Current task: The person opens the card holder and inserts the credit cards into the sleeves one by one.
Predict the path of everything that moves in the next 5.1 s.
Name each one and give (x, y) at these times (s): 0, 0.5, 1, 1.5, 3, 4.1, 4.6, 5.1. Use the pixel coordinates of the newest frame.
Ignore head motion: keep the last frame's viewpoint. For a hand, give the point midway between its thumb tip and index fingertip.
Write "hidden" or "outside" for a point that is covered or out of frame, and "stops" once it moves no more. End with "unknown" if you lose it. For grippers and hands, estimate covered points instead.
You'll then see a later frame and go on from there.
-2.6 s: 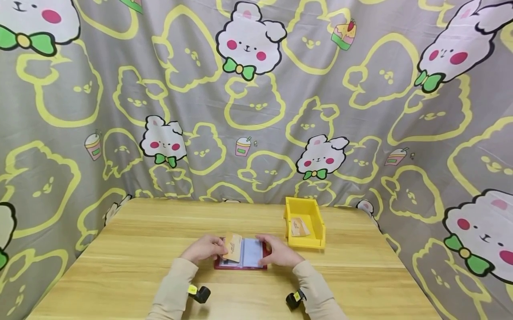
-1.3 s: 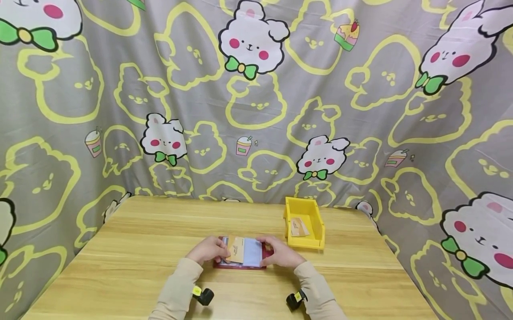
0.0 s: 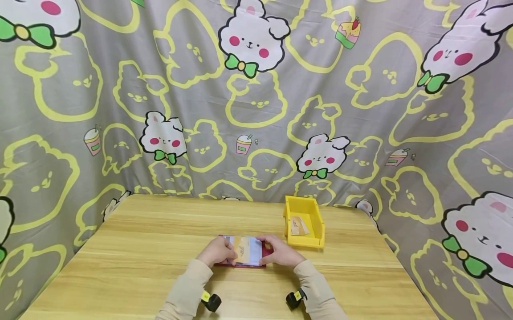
left hand: (236, 259) (242, 254) (243, 255) (244, 256) (223, 257) (224, 257) (223, 257) (230, 247)
right hand: (257, 252) (257, 252) (257, 252) (258, 253) (254, 252) (255, 240) (258, 239) (250, 239)

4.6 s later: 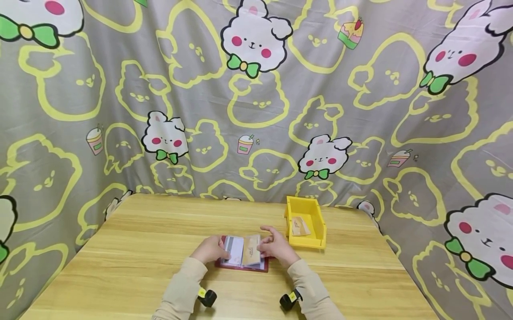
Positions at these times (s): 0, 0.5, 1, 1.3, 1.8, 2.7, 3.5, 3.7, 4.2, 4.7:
gold credit card: (252, 251) (245, 251) (235, 250) stops
left hand: (224, 257) (231, 247) (227, 251) (225, 253) stops
right hand: (259, 239) (251, 239) (244, 246) (246, 244) (270, 221) (299, 208) (299, 219) (298, 218) (298, 213) (298, 212)

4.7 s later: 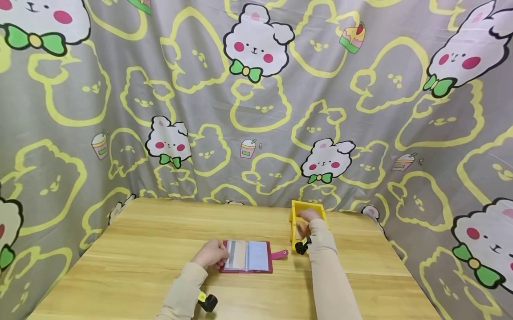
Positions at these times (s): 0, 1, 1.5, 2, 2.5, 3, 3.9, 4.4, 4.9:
gold credit card: (301, 231) (301, 231) (298, 225) (299, 224) (304, 216) (305, 205) (280, 224) (258, 246) (254, 252)
right hand: (301, 216) (300, 218) (302, 212) (303, 227) (310, 217) (311, 206) (285, 223) (264, 245) (259, 252)

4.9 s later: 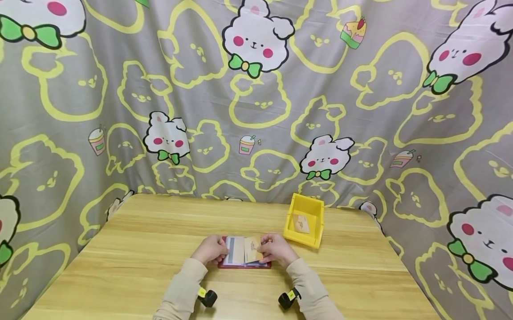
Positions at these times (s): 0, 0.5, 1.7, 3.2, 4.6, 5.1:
gold credit card: (253, 249) (250, 249) (240, 249) (235, 250) stops
right hand: (258, 249) (255, 249) (247, 259) (263, 240) (303, 204) (302, 226)

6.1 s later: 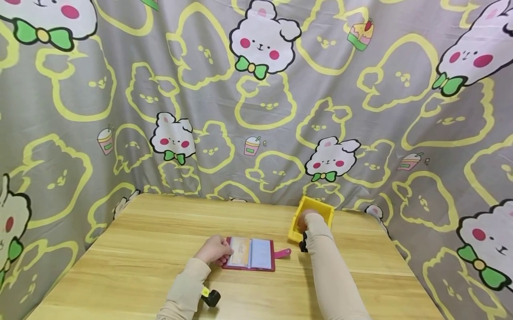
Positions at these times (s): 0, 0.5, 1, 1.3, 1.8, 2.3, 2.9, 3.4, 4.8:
gold credit card: hidden hidden (311, 218) (312, 214) (312, 210) (298, 213) (267, 234) (257, 240) (252, 242)
left hand: (231, 256) (230, 256) (231, 256) (230, 256) (231, 256) (231, 255) (235, 249) (243, 243) (243, 240)
right hand: (306, 232) (308, 219) (316, 210) (319, 210) (321, 211) (308, 218) (275, 238) (265, 244) (261, 246)

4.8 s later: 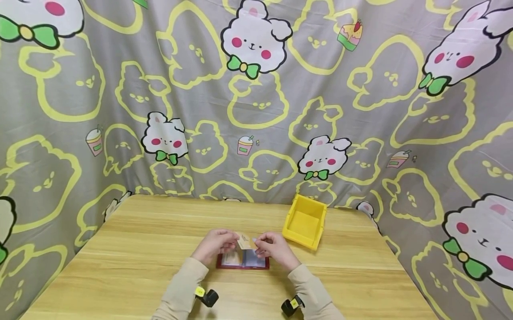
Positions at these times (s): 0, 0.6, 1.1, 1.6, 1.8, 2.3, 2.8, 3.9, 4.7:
gold credit card: (246, 241) (234, 241) (237, 248) (239, 248) (239, 248) (244, 250) (249, 250) (253, 251) (254, 251)
left hand: (237, 240) (228, 239) (232, 245) (233, 245) (233, 246) (238, 248) (243, 252) (247, 263) (249, 276)

